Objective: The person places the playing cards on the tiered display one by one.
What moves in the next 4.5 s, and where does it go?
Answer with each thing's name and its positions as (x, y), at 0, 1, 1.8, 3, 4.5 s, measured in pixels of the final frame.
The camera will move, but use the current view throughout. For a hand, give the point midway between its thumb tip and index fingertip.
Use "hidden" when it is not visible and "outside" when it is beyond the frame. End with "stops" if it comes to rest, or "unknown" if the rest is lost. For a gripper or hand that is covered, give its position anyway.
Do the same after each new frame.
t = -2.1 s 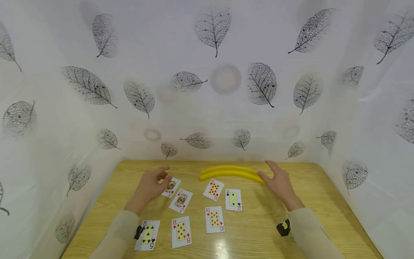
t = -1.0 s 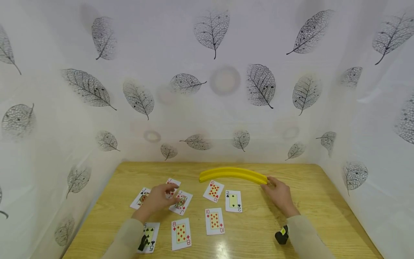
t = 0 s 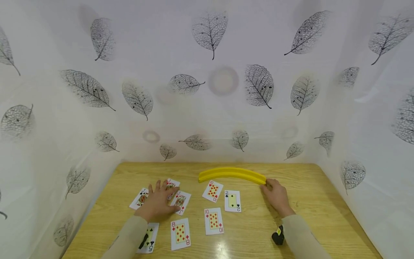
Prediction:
jack of diamonds playing card: (180, 202) (180, 202) (179, 201) (184, 192) (218, 173)
left hand: (179, 198) (178, 199) (178, 198) (182, 187) (212, 172)

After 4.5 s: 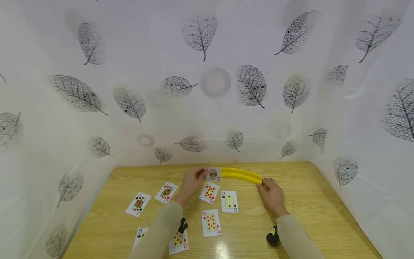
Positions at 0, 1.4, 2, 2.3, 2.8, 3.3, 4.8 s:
jack of diamonds playing card: (213, 174) (242, 168) (251, 168) (254, 169) stops
left hand: (208, 173) (238, 165) (246, 165) (249, 165) (252, 164) (251, 165) (242, 166)

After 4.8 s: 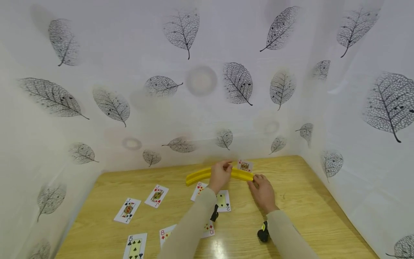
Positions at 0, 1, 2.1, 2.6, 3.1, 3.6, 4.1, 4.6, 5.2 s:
left hand: (232, 164) (208, 186) (198, 191) (197, 192) (196, 194) (192, 192) (191, 191) (197, 190) (203, 185)

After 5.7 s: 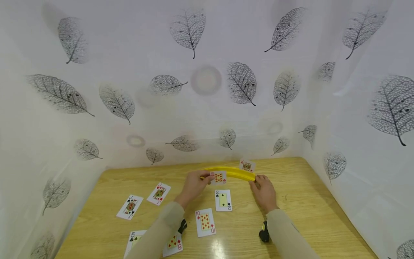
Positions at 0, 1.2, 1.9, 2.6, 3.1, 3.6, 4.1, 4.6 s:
ten of hearts playing card: (218, 178) (232, 172) (241, 171) (244, 172) stops
left hand: (214, 178) (228, 171) (236, 170) (240, 171) stops

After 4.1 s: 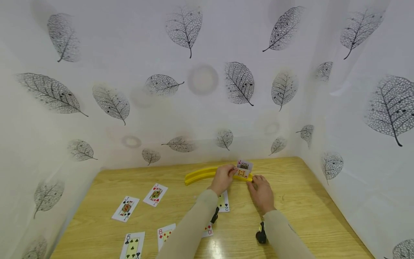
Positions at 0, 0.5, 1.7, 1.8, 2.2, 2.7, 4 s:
left hand: (237, 172) (239, 173) (231, 173) (229, 173) (216, 176) (192, 181) (155, 193)

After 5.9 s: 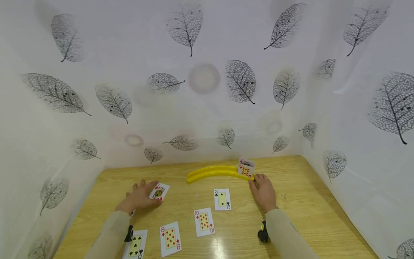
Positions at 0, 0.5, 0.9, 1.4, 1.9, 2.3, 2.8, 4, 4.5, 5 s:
jack of hearts playing card: (158, 193) (158, 190) (160, 192) (164, 189) (173, 183) (179, 177) (188, 171) (214, 162) (221, 161) (225, 161)
left hand: (159, 191) (158, 187) (157, 183) (161, 183) (170, 179) (175, 174) (184, 170) (209, 161) (216, 160) (220, 160)

